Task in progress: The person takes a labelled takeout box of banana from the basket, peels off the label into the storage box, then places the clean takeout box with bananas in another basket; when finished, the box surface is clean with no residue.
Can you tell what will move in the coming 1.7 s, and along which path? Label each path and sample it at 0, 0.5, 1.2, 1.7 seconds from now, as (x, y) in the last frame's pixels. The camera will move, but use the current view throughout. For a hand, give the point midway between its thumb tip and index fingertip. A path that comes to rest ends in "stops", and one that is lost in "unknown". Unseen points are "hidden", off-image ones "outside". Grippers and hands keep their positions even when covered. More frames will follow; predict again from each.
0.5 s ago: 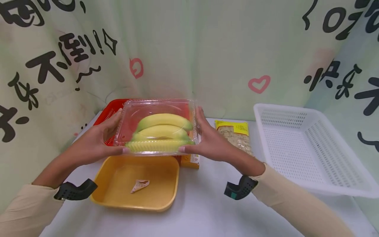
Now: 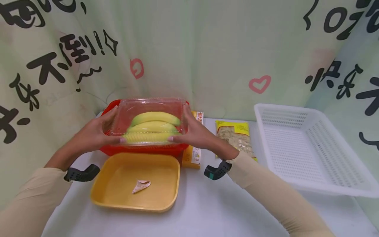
left hand: (132, 123) (133, 121) (135, 128) (138, 130)
right hand: (181, 119) (177, 119) (169, 129) (172, 130)

